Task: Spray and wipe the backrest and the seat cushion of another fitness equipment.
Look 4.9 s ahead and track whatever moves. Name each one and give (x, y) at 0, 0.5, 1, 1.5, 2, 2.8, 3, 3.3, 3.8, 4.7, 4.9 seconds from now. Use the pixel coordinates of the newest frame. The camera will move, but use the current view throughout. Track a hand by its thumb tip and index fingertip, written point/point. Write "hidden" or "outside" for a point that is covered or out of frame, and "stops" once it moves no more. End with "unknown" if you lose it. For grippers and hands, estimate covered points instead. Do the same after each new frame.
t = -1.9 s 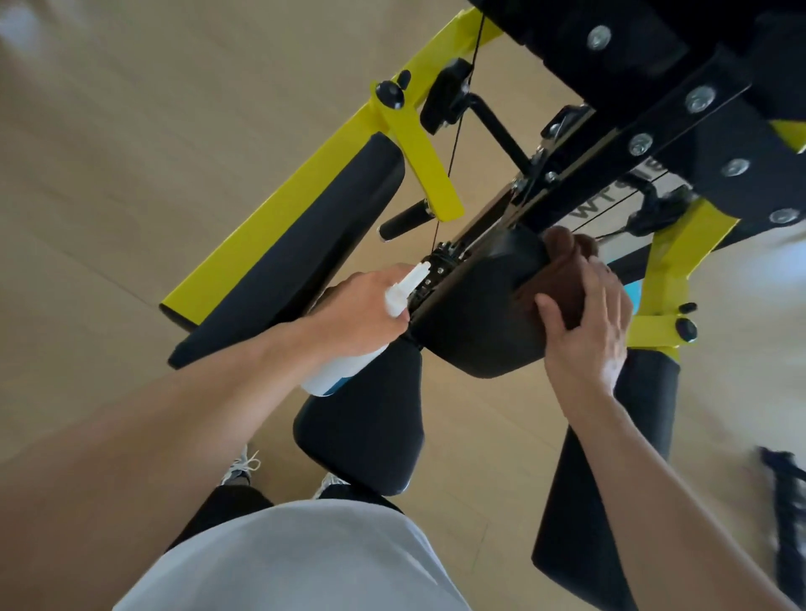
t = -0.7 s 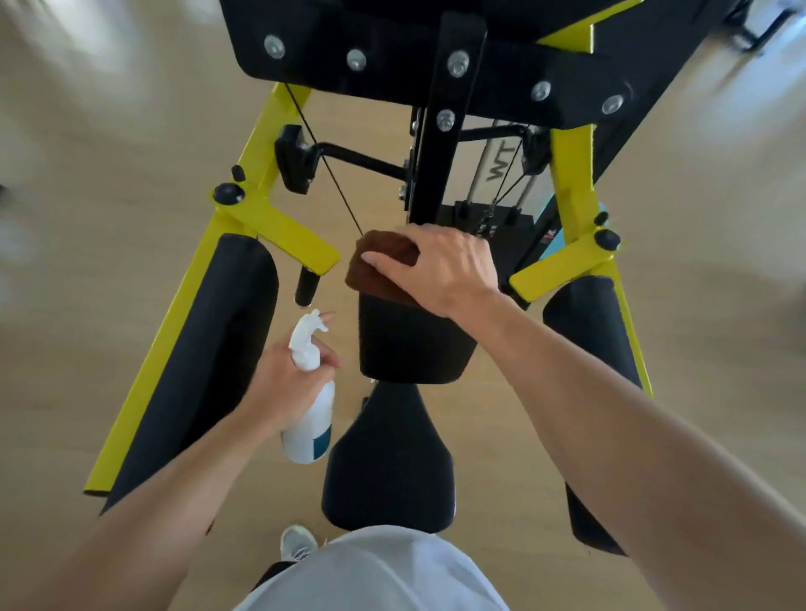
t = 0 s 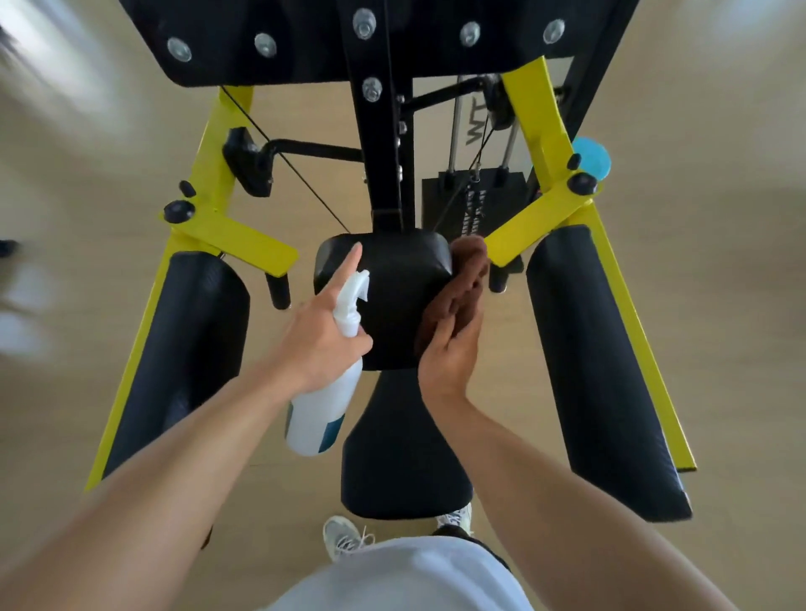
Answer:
white spray bottle: (327, 384) (337, 390) (335, 384) (301, 452) (303, 477) (321, 392) (330, 361) (326, 371) (337, 377) (439, 411) (476, 415)
brown cleaning cloth: (456, 292) (445, 357) (411, 236) (367, 364) (321, 301) (462, 392) (450, 369) (463, 310) (393, 235) (476, 233) (651, 251)
left hand: (365, 336)/(361, 242) (368, 336)/(355, 238) (364, 336)/(348, 242) (306, 397)/(259, 342) (298, 421)/(270, 374) (344, 343)/(323, 269) (357, 308)/(331, 229) (360, 318)/(335, 229) (367, 324)/(326, 235) (449, 386)/(469, 334) (503, 378)/(518, 347)
right hand: (448, 310)/(464, 283) (454, 337)/(440, 337) (409, 262)/(415, 234) (413, 373)/(383, 373) (362, 345)/(360, 338) (468, 358)/(463, 378) (472, 344)/(434, 343) (483, 289)/(474, 282) (376, 232)/(393, 206) (481, 201)/(468, 196) (660, 236)/(657, 203)

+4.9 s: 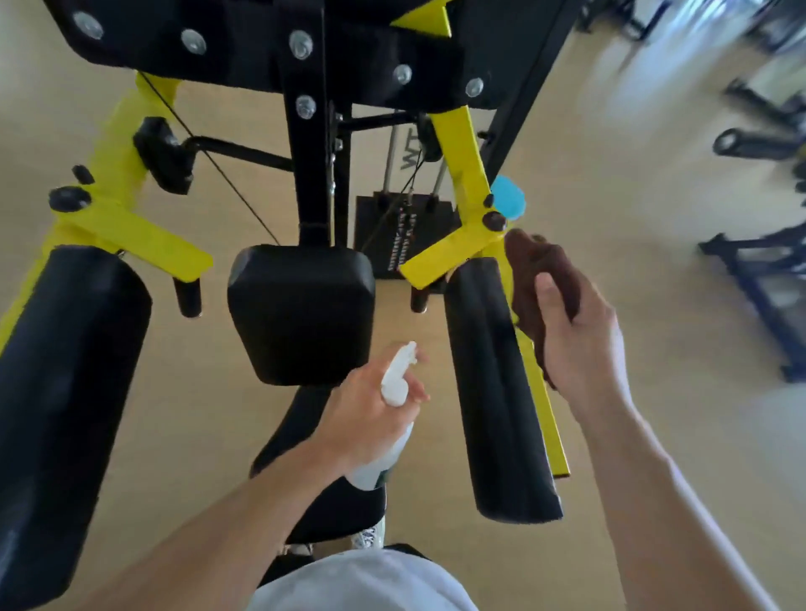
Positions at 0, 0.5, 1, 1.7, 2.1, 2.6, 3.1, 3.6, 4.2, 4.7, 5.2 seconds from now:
white spray bottle: (385, 431) (402, 414) (402, 414) (413, 427) (389, 411) (391, 415) (393, 462) (393, 508) (378, 485) (370, 445) (359, 414)
brown cleaning cloth: (539, 287) (530, 365) (515, 400) (575, 372) (485, 396) (485, 395) (548, 495) (649, 562) (525, 472) (464, 362) (478, 384)
left hand: (414, 394)/(428, 366) (438, 379)/(455, 351) (446, 388)/(473, 321) (458, 401)/(488, 376) (434, 375)/(445, 352) (436, 384)/(445, 364) (443, 438)/(456, 419) (448, 500)/(462, 490) (421, 471)/(461, 451) (407, 421)/(443, 389) (400, 383)/(427, 344)
right hand: (546, 275)/(545, 247) (540, 374)/(538, 339) (541, 349)/(530, 345) (628, 384)/(629, 365) (481, 364)/(524, 342) (511, 380)/(517, 347) (568, 466)/(553, 432) (650, 530)/(627, 485) (552, 436)/(556, 393) (466, 314)/(488, 279) (460, 396)/(468, 337)

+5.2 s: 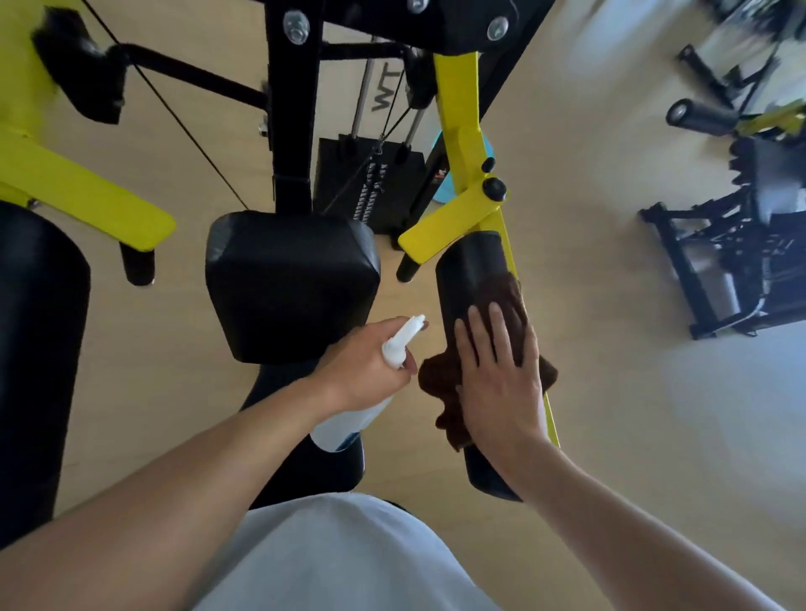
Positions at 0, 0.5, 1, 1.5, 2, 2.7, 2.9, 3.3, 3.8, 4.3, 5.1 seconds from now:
white spray bottle: (361, 403) (340, 394) (362, 400) (347, 403) (353, 459) (357, 490) (363, 465) (388, 395) (343, 412) (357, 467) outside
brown cleaning cloth: (479, 365) (448, 275) (478, 418) (458, 305) (480, 336) (459, 287) (488, 356) (482, 354) (453, 287) (468, 360) (515, 461)
left hand: (406, 370)/(432, 327) (387, 358)/(409, 318) (410, 365)/(428, 325) (395, 365)/(411, 328) (394, 408)/(408, 367) (392, 429)/(394, 380) (399, 410)/(407, 366) (428, 354)/(438, 324) (380, 370)/(389, 327) (392, 412)/(395, 364) (288, 542)/(279, 511)
right hand: (459, 377)/(470, 317) (445, 263)/(471, 208) (450, 403)/(540, 343) (453, 249)/(494, 209) (447, 372)/(451, 335) (448, 291)/(443, 275) (463, 371)/(478, 307) (461, 333)/(515, 284) (450, 259)/(473, 205) (451, 396)/(455, 362) (531, 442)/(535, 406)

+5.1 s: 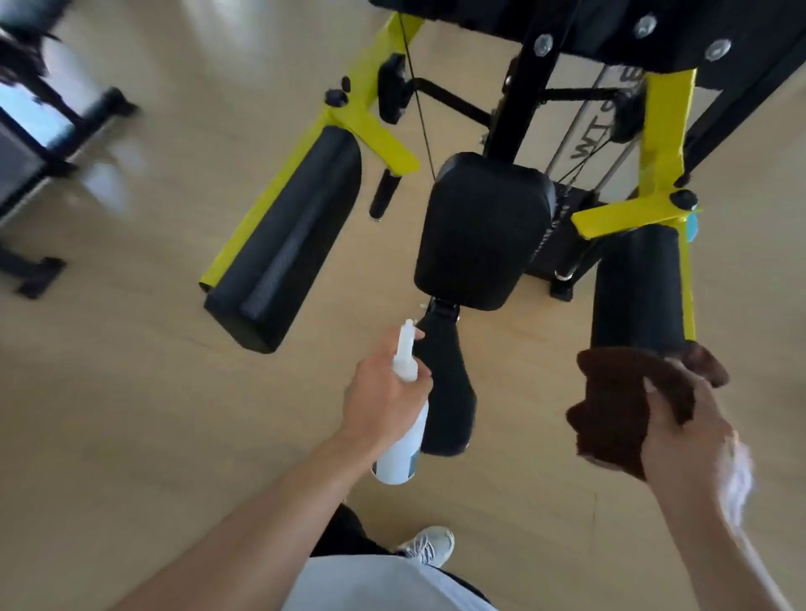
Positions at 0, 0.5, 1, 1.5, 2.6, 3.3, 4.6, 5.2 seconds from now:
white spray bottle: (402, 420) (316, 361) (352, 276) (382, 254) (341, 357) (318, 358) (304, 382) (265, 406)
brown cleaning cloth: (630, 406) (383, 321) (411, 271) (440, 259) (395, 298) (355, 254) (269, 253) (252, 266)
left hand: (418, 367)/(419, 344) (328, 308)/(325, 292) (352, 225)/(347, 218) (370, 208)/(363, 198) (330, 321)/(305, 305) (289, 322)/(259, 291) (285, 332)/(283, 329) (244, 365)/(237, 347)
right hand: (653, 386)/(666, 360) (412, 289)/(406, 281) (431, 242)/(428, 234) (440, 233)/(437, 224) (388, 266)/(384, 262) (364, 263)/(352, 234) (271, 247)/(257, 241) (208, 308)/(190, 277)

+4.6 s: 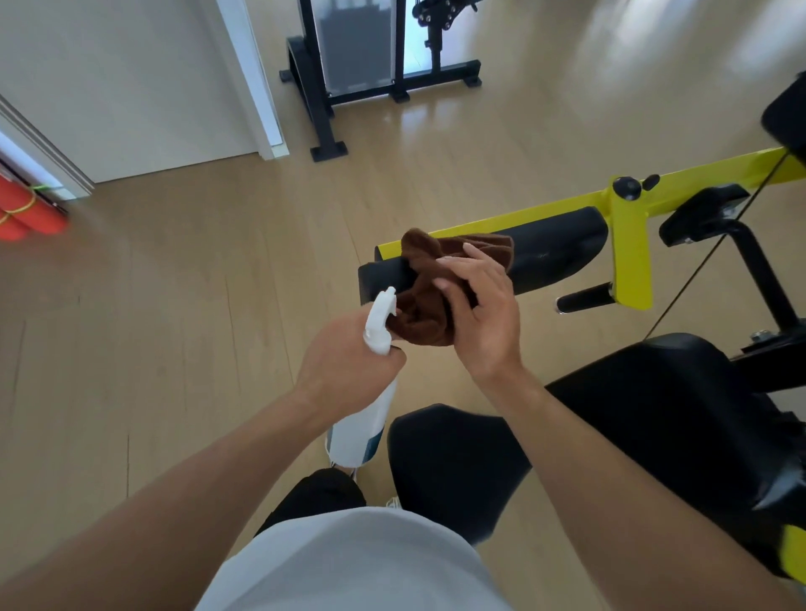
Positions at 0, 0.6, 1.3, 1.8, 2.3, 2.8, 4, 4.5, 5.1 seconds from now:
white spray bottle: (364, 397) (325, 384) (427, 304) (443, 311) (437, 304) (446, 204) (365, 228) (358, 219) (396, 455)
brown cleaning cloth: (441, 280) (421, 276) (574, 251) (585, 266) (523, 292) (547, 276) (506, 270) (359, 345) (331, 507)
left hand: (392, 346)/(389, 346) (343, 341)/(350, 326) (471, 279)/(502, 252) (468, 282)/(503, 263) (471, 284)/(517, 264) (494, 178)/(549, 169) (417, 231)/(423, 225) (414, 214)/(412, 212) (454, 446)/(472, 439)
right hand: (446, 277)/(442, 263) (364, 279)/(378, 246) (517, 245)/(554, 234) (552, 244)/(583, 254) (598, 236)/(605, 245) (569, 229)/(601, 250) (536, 230)/(560, 272) (399, 323)/(389, 321) (415, 480)/(386, 466)

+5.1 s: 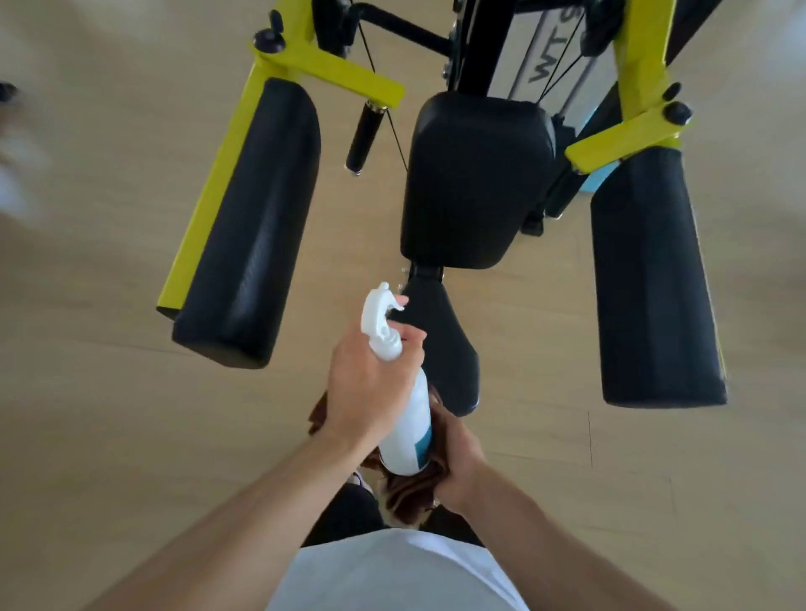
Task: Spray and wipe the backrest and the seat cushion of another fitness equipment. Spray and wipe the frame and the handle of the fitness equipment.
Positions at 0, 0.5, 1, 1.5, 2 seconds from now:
white spray bottle: (399, 397) (408, 468) (424, 406) (413, 428) (430, 500)
brown cleaning cloth: (405, 485) (501, 476) (496, 462) (482, 456) (497, 472)
left hand: (418, 339)/(421, 319) (417, 418)/(411, 408) (432, 370)/(427, 355) (410, 383)/(399, 375) (435, 445)/(416, 429)
right hand: (421, 393)/(395, 415) (506, 427)/(502, 448) (513, 422)/(505, 439) (500, 417)/(493, 430) (512, 427)/(506, 440)

